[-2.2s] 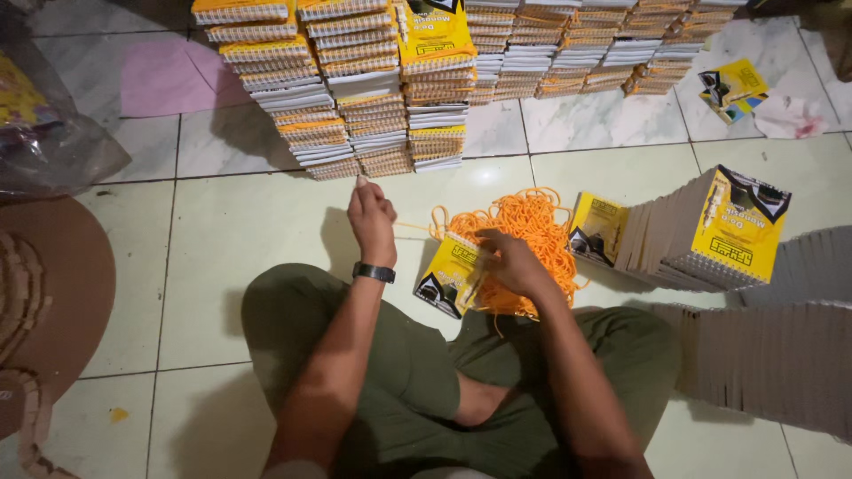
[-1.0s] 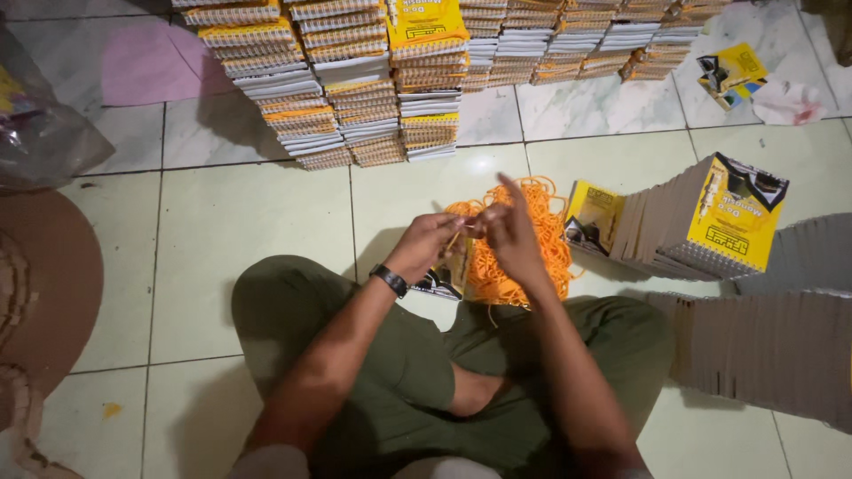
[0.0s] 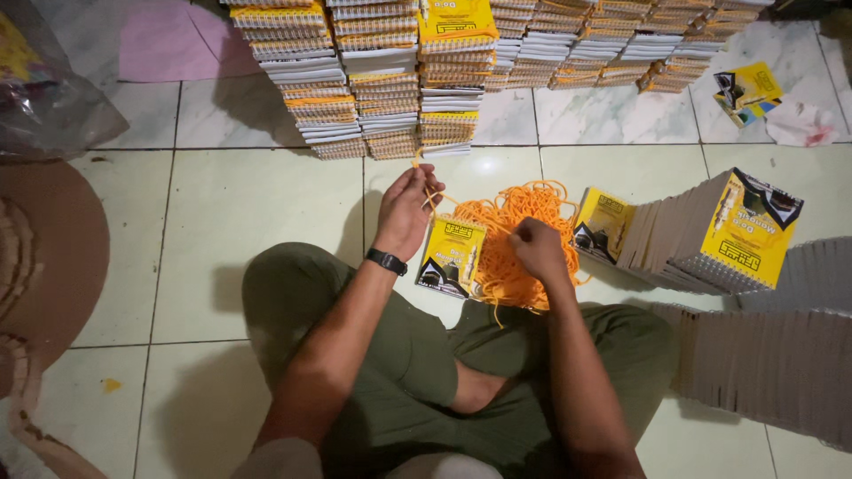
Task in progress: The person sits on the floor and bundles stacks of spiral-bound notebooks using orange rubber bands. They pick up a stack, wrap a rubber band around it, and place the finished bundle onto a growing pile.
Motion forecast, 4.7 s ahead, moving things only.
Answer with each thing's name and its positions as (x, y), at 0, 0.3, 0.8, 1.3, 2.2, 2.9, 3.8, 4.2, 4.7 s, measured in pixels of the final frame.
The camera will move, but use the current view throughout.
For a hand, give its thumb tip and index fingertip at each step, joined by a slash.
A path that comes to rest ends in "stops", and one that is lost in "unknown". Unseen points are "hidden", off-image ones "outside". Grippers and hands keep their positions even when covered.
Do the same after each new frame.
orange cord: (437, 197) (437, 198) (436, 197) (436, 198) (490, 213) (485, 228) (488, 230) (481, 231) (492, 225)
left hand: (419, 173)/(431, 169) (417, 169)/(428, 165) (412, 166)/(425, 161) (429, 176)/(443, 178) (476, 218)/(475, 212) (478, 235)/(478, 242) (484, 228)/(491, 223) (474, 231)/(480, 228) (491, 226)/(488, 223)
right hand: (510, 236)/(514, 237) (524, 233)/(530, 240) (528, 231)/(537, 242) (530, 223)/(534, 201) (508, 212)/(509, 208) (489, 228)/(490, 230) (491, 225)/(492, 224) (478, 233)/(483, 234) (496, 218)/(493, 222)

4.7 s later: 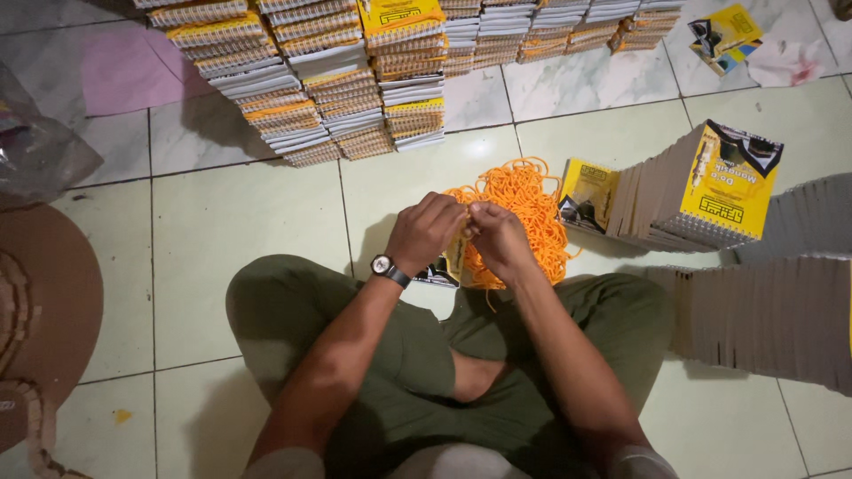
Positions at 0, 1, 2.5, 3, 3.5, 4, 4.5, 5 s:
yellow spiral-bound booklet: (445, 262) (445, 262) (445, 262) (445, 262) (445, 262) (438, 257) (454, 279) (385, 256)
orange cord: (467, 213) (452, 213) (465, 217) (466, 213) (470, 214) (474, 206) (587, 250) (540, 235)
left hand: (465, 214)/(462, 211) (445, 203)/(439, 214) (462, 228)/(458, 228) (468, 240)/(468, 238) (477, 240)/(467, 255) (453, 234)/(420, 183) (459, 241)/(440, 244) (382, 206)/(384, 202)
right hand: (470, 206)/(468, 209) (452, 212)/(454, 214) (473, 207)/(469, 217) (470, 204)/(465, 210) (466, 210)/(472, 201) (483, 205)/(469, 160) (746, 221)/(805, 165) (695, 247)/(721, 222)

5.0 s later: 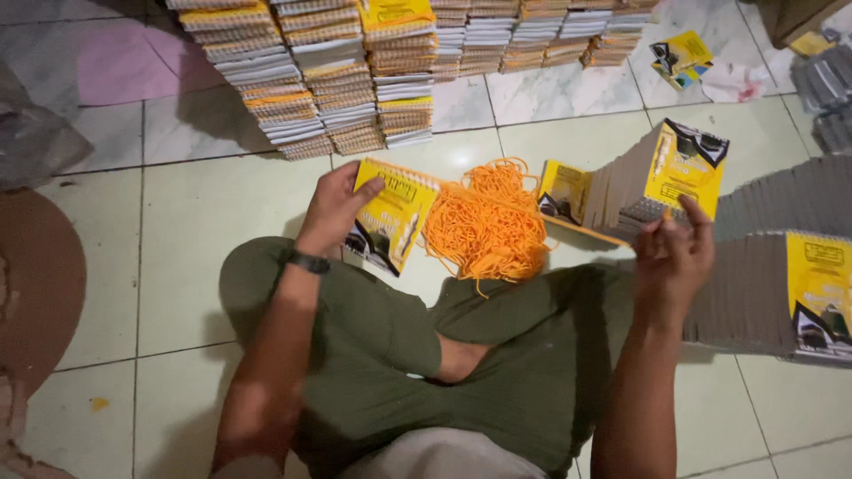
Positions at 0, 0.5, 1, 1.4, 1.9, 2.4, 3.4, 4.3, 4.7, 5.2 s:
yellow spiral-bound booklet: (387, 216) (364, 235) (363, 224) (371, 237) (417, 316) (490, 390) (471, 286) (440, 309) (449, 297) (441, 310)
orange cord: (526, 212) (493, 215) (495, 216) (498, 221) (524, 260) (505, 290) (501, 284) (457, 266) (458, 260) (449, 269)
left hand: (381, 183)/(383, 181) (361, 203)/(366, 194) (356, 175)/(353, 146) (363, 182)/(362, 156) (404, 246)/(402, 203) (518, 359)/(519, 347) (457, 275)/(448, 275) (457, 280)/(457, 259) (449, 264)/(446, 256) (439, 273)/(432, 276)
right hand: (661, 222)/(682, 201) (644, 226)/(664, 202) (632, 250)/(646, 229) (626, 253)/(638, 230) (597, 225)/(603, 207) (481, 164)/(481, 136) (517, 227)/(511, 213) (464, 277)/(453, 261) (454, 262)/(454, 248) (449, 270)/(447, 259)

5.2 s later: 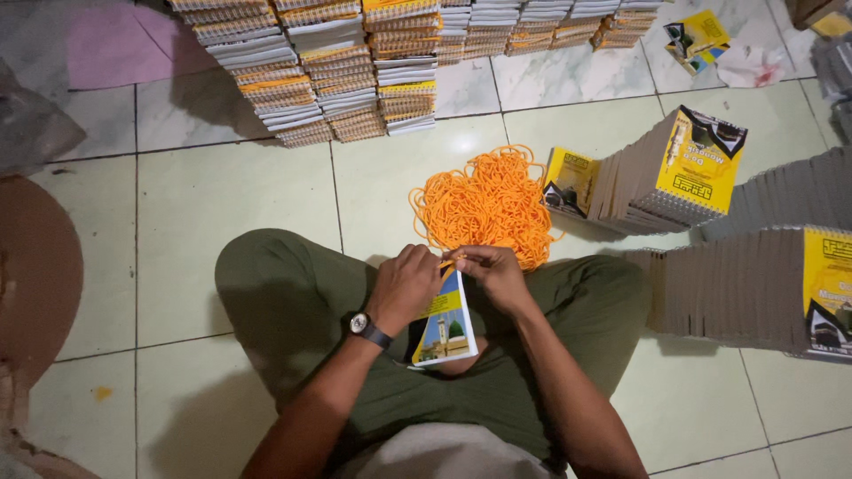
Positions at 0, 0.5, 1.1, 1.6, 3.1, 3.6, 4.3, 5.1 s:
left hand: (439, 268)/(431, 270) (442, 274)/(438, 272) (436, 266)/(435, 264) (436, 269)/(436, 266) (438, 277)/(437, 271) (439, 270)/(437, 270) (442, 264)/(445, 261) (440, 266)/(443, 256)
right hand: (448, 264)/(447, 253) (449, 262)/(451, 249) (445, 268)/(442, 255) (444, 269)/(440, 239) (454, 277)/(457, 265) (447, 270)/(444, 257) (450, 271)/(455, 269) (451, 267)/(445, 259)

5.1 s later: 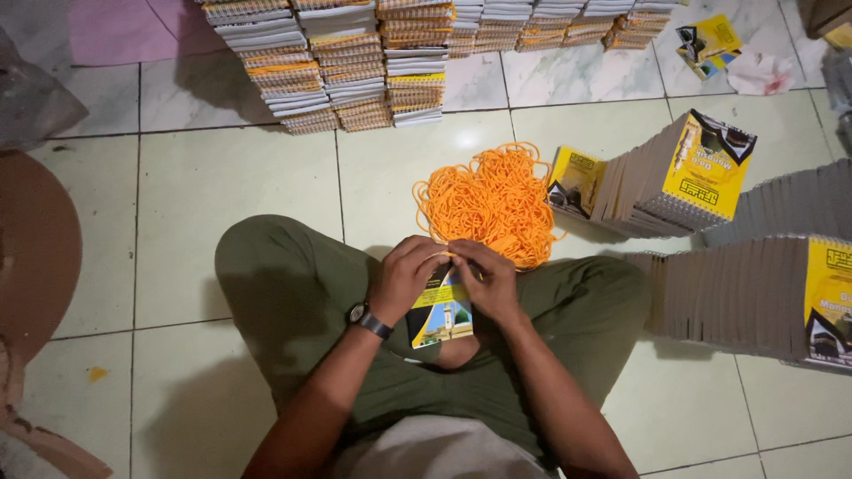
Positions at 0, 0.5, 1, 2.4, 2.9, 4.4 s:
yellow spiral-bound booklet: (439, 301) (447, 262) (436, 155) outside outside outside
orange cord: (445, 254) (451, 237) (436, 109) hidden hidden hidden
left hand: (443, 257)/(446, 247) (450, 241)/(436, 215) (411, 121)/(417, 114) (424, 133)/(433, 126) (428, 135)/(436, 129) (434, 143)/(442, 136)
right hand: (454, 258)/(448, 250) (464, 252)/(467, 217) (452, 210)/(482, 175) (392, 3)/outside (398, 2)/outside (376, 25)/outside

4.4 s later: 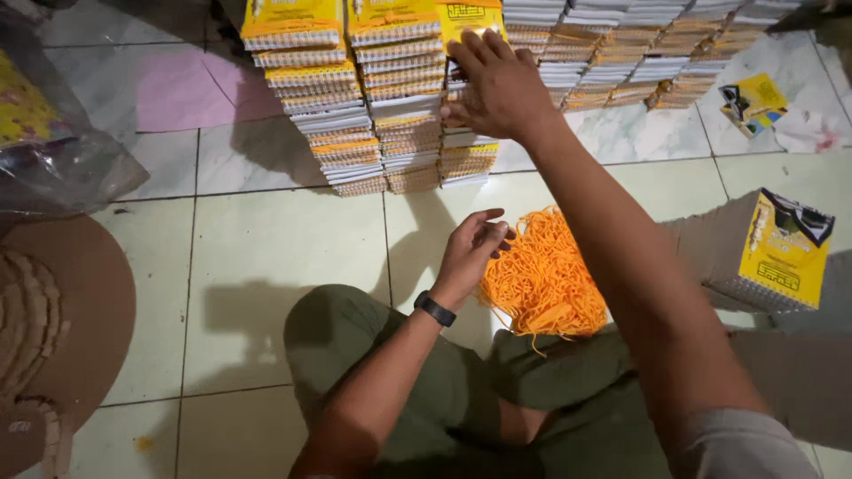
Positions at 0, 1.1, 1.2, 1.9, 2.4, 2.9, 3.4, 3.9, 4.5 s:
yellow spiral-bound booklet: (473, 29) (481, 32) (493, 60) stops
yellow spiral-bound booklet: (636, 247) (636, 247) (636, 247) (636, 247) (649, 242) (584, 212) (532, 245) (463, 219) (480, 239)
left hand: (503, 227)/(506, 216) (497, 236)/(501, 224) (498, 238)/(498, 231) (508, 280)/(508, 277) (514, 272)/(515, 268) (506, 233)/(500, 211) (528, 251)/(493, 199) (428, 205)/(434, 196) (460, 208)/(461, 202)
right hand: (445, 113)/(452, 47) (453, 41)/(449, 14) unknown

